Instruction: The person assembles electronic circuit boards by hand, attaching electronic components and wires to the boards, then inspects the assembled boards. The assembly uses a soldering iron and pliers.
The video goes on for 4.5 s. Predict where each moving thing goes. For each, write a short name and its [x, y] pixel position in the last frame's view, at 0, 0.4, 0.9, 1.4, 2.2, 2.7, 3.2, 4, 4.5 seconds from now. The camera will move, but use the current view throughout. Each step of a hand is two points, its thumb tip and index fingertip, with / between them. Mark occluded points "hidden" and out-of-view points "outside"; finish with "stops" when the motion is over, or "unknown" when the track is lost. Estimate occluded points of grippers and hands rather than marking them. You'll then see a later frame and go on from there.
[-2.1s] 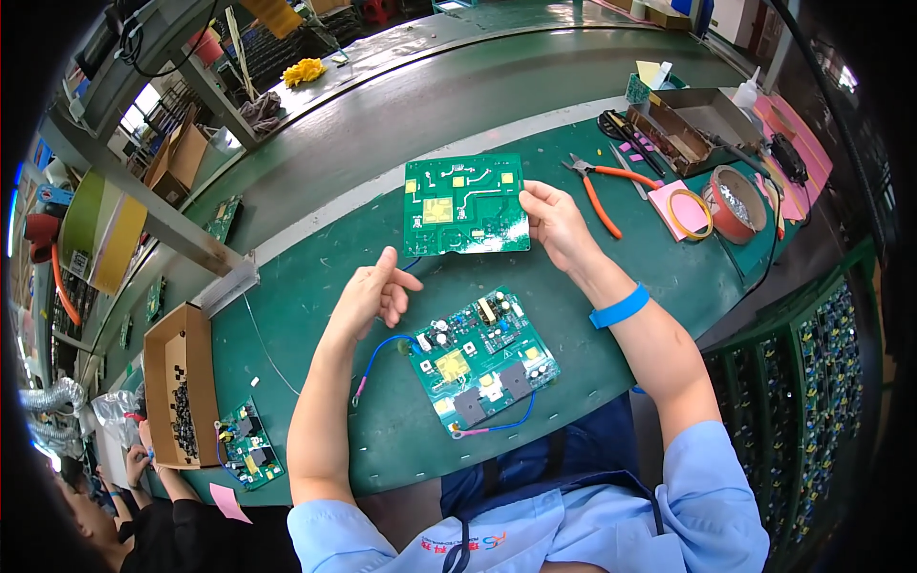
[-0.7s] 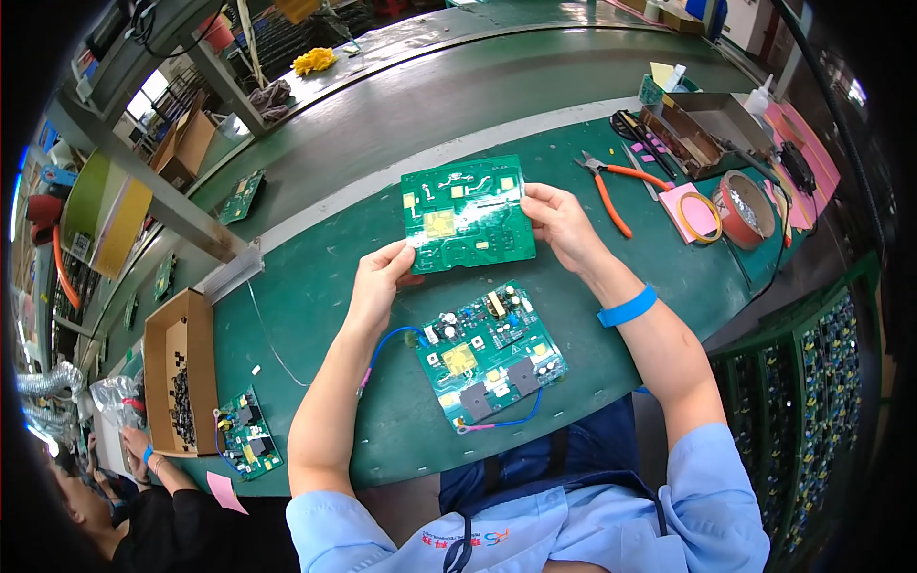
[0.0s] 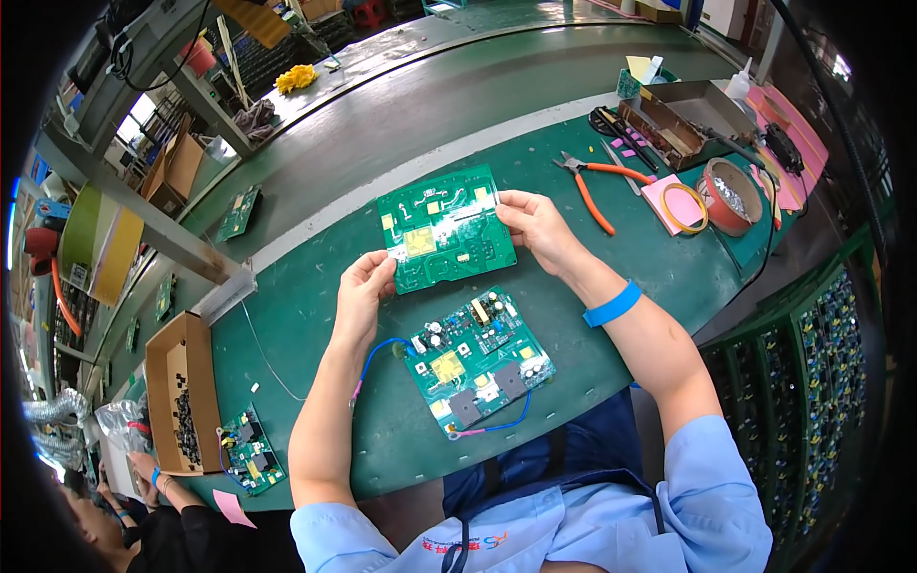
green circuit board with blue wire: [446, 228] [430, 230] [428, 250] [432, 256] [465, 272] [457, 259] [450, 267] [447, 273] [448, 279]
left hand: [391, 258]/[396, 255] [383, 268]/[383, 259] [386, 283]/[389, 269] [383, 279]/[393, 274] [402, 312]/[409, 310] [355, 278]/[356, 261] [375, 276]/[391, 286] [394, 287]/[396, 278] [390, 292]/[398, 279]

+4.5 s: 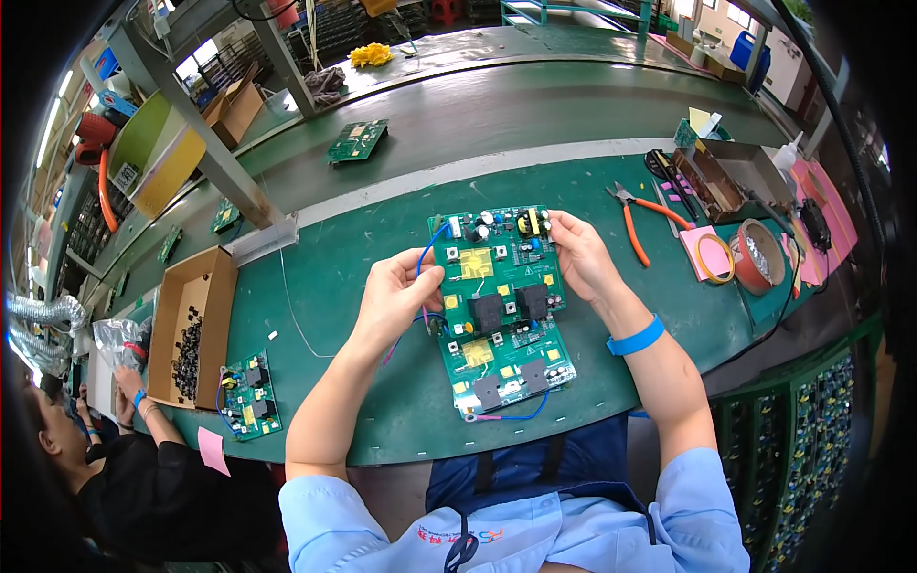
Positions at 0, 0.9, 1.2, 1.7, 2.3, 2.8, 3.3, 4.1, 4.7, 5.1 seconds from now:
green circuit board with blue wire: [496, 271] [493, 262] [500, 277] [502, 276] [500, 263] [477, 268] [480, 265] [505, 345] stops
left hand: [441, 269]/[449, 260] [445, 274]/[434, 281] [455, 279]/[447, 298] [448, 272]/[447, 293] [448, 269]/[440, 287] [458, 269]/[444, 256] [449, 272]/[439, 253] [444, 357]/[431, 369] [411, 169]/[414, 171] [413, 134]/[402, 138]
right hand: [551, 216]/[532, 215] [559, 214]/[540, 203] [545, 224]/[522, 223] [543, 225]/[522, 219] [544, 230]/[543, 194] [529, 279]/[548, 239] [536, 269]/[556, 229] [542, 308]/[541, 278] [542, 244]/[541, 234] [534, 262]/[534, 249]

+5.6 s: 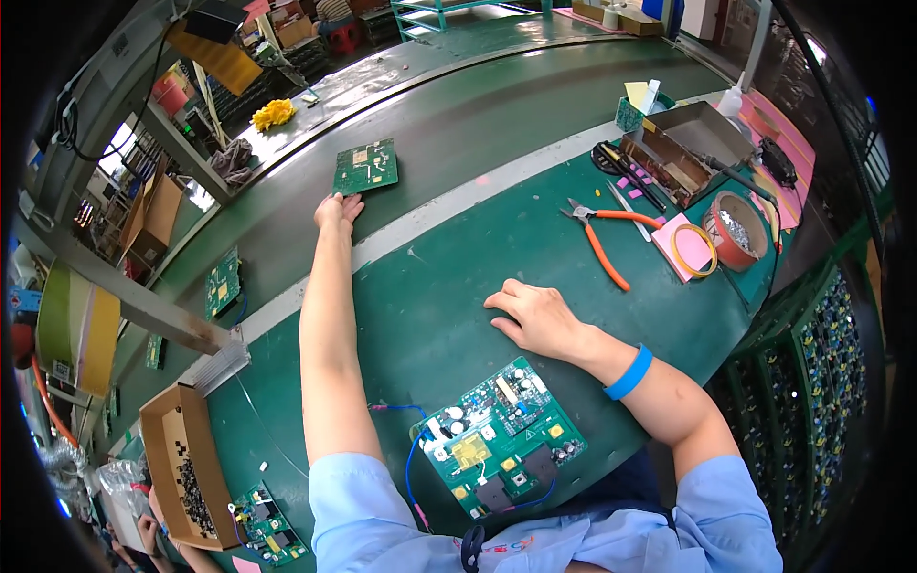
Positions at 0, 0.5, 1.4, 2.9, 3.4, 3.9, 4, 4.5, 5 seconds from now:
green circuit board with blue wire: [365, 166] [400, 376] [435, 431] [451, 400] [448, 392] [445, 375] [444, 374] [505, 375] [488, 329]
left hand: [336, 195]/[334, 195] [332, 249]/[342, 235] [399, 309]/[365, 265] [404, 321]/[353, 272] [363, 310]/[348, 278] [396, 329]/[396, 307] [396, 335]/[393, 307] [423, 363]/[450, 332] [405, 329]/[392, 292]
right hand: [499, 321]/[495, 307] [517, 258]/[501, 261] [517, 278]/[481, 283] [504, 300]/[480, 295] [503, 305]/[477, 297] [500, 312]/[475, 295] [502, 307]/[476, 288] [523, 277]/[495, 251] [528, 269]/[510, 235]

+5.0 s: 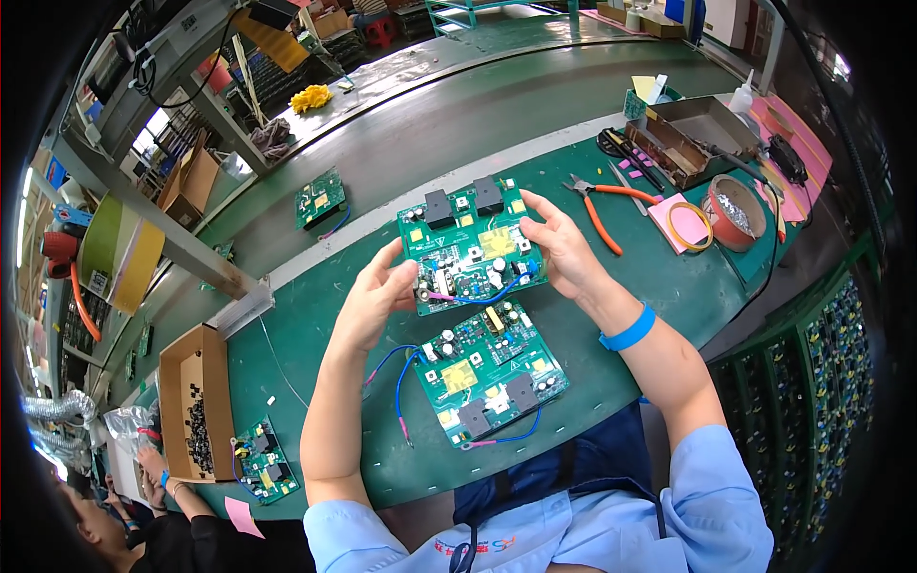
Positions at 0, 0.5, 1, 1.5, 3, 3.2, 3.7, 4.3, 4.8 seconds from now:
green circuit board with blue wire: [471, 242] [468, 241] [464, 244] [474, 331] [484, 373] stops
green circuit board with blue wire: [321, 198] [321, 198] [321, 198] [321, 198] [370, 169] [357, 160] [451, 237] stops
left hand: [411, 261]/[406, 239] [438, 288]/[405, 232] [441, 298]/[399, 230] [417, 378]/[402, 326] [348, 196]/[349, 195] [328, 193]/[330, 189] [373, 222]/[387, 216] [393, 231]/[425, 227] [422, 247]/[428, 232]
right hand: [522, 220]/[510, 196] [525, 216]/[511, 192] [522, 218]/[506, 195] [507, 260]/[489, 246] [519, 279]/[520, 260] [513, 277]/[514, 259] [516, 217]/[490, 224] [519, 222]/[495, 230] [518, 222]/[494, 232]

